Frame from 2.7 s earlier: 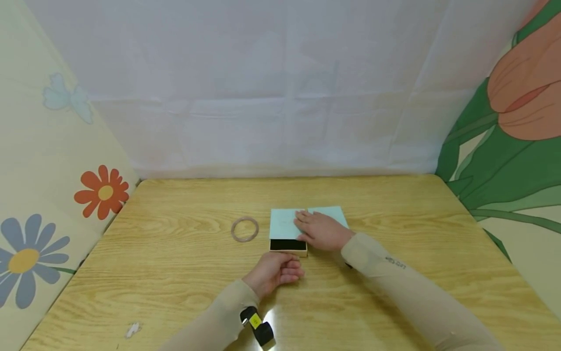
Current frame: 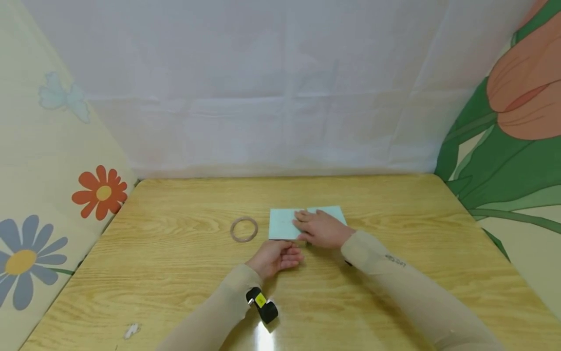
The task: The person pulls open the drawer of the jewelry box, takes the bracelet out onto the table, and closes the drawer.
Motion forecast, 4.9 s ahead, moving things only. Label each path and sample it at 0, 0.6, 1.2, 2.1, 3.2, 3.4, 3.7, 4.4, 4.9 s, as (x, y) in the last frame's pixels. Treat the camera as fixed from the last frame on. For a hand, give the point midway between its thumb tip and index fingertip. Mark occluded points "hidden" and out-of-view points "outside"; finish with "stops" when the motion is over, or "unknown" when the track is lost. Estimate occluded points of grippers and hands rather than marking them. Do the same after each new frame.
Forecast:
left hand: (298, 247) (305, 235) (328, 228) (332, 218) unknown

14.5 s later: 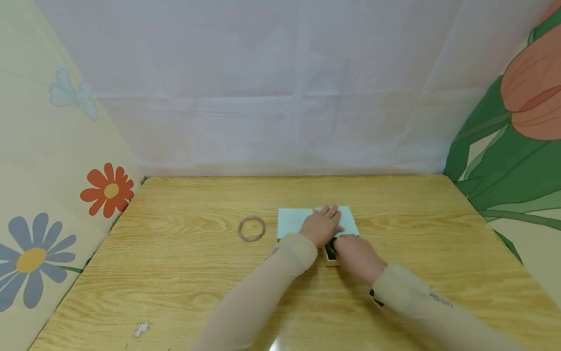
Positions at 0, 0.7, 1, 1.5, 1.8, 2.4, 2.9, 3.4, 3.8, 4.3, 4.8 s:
translucent mauve bangle bracelet: (338, 249) (343, 248) (346, 248) (355, 244) (362, 241) (373, 237) (379, 236) stops
right hand: (343, 258) (351, 262) (349, 263) (365, 239) (375, 231) (387, 226) (395, 223) (395, 225) (391, 228) (393, 234) (393, 238)

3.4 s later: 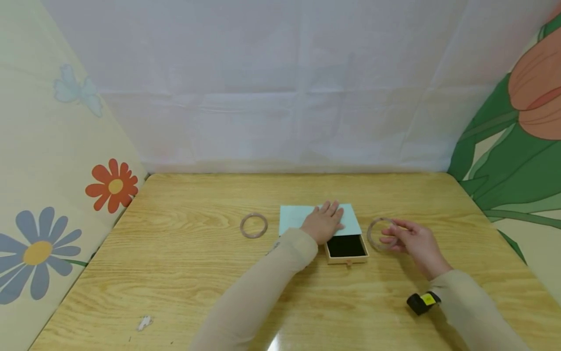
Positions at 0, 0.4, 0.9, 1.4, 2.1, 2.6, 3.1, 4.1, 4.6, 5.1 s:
right hand: (397, 224) (393, 227) (395, 233) (395, 237) (395, 239) (396, 239) (394, 243) (374, 258) (366, 269) (352, 275)

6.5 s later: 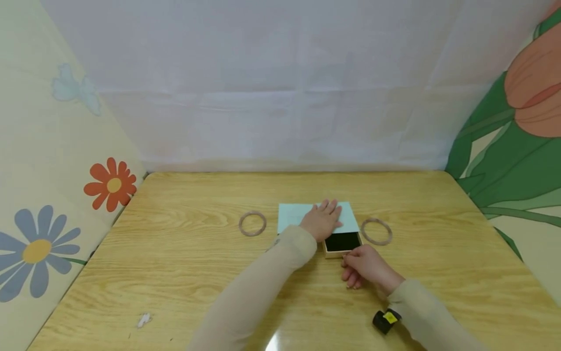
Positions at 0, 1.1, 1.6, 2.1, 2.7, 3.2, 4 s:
jewelry box drawer with black lining: (343, 245) (342, 241) (342, 240) (341, 239) (341, 238) (340, 236) (338, 234)
right hand: (346, 268) (344, 262) (343, 258) (343, 256) (342, 255) (339, 252) (338, 246)

